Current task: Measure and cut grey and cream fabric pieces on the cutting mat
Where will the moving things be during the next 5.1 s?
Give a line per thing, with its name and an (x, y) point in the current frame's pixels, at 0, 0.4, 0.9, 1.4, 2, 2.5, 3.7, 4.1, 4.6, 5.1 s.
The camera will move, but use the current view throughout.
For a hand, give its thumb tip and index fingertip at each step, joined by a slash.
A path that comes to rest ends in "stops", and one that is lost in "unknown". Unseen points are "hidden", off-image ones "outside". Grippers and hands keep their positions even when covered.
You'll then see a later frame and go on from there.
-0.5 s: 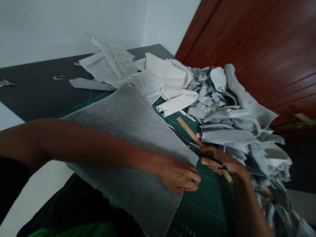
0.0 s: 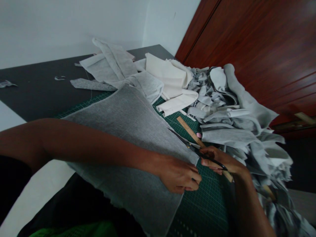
black-handled scissors: (197, 151) (197, 151) (197, 151) (197, 151) (197, 151) (197, 151) (198, 151) (195, 149) (190, 145) (188, 146)
right hand: (198, 164)/(207, 163) (196, 164)/(208, 162) (196, 166)/(208, 163) (196, 165)/(207, 162) (197, 166)/(208, 163) (196, 165)/(207, 162) (204, 163)/(206, 163) (197, 162)/(203, 160) (191, 158)/(196, 156) (187, 158)/(194, 157)

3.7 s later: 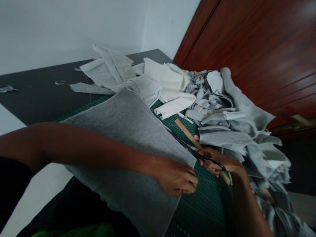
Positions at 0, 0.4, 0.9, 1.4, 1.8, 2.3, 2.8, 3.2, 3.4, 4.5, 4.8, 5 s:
black-handled scissors: (195, 153) (192, 152) (187, 148) (186, 149) (186, 149) (187, 149) (188, 148) (187, 147) (187, 147) (180, 142) stops
right hand: (201, 166)/(203, 166) (193, 164)/(200, 163) (188, 161)/(194, 159) (184, 161)/(192, 159) (183, 158)/(192, 158) (185, 162)/(194, 160) (186, 156)/(195, 160) (187, 155)/(195, 158) (189, 159)/(196, 157) (180, 153)/(188, 152) stops

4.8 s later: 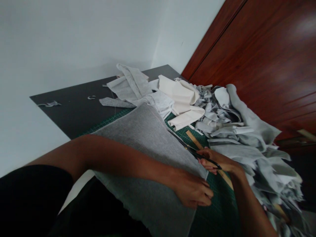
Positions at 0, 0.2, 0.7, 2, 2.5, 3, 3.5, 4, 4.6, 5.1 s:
black-handled scissors: (195, 153) (195, 153) (194, 152) (190, 149) (189, 148) (189, 149) (189, 148) (184, 144) stops
right hand: (195, 162)/(203, 162) (194, 164)/(203, 163) (193, 163)/(202, 162) (190, 157)/(197, 160) (189, 159)/(196, 159) (188, 159)/(196, 158) (189, 157)/(196, 160) (184, 155)/(191, 154) stops

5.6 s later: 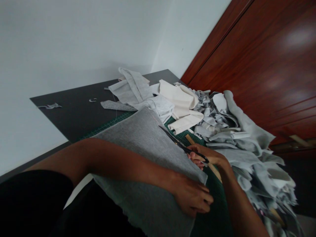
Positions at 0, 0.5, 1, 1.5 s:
black-handled scissors: (184, 147) (182, 146) (179, 143) (178, 143)
right hand: (185, 158)/(191, 157) (181, 154)/(188, 155) (179, 155)/(186, 155) (178, 153)/(187, 155)

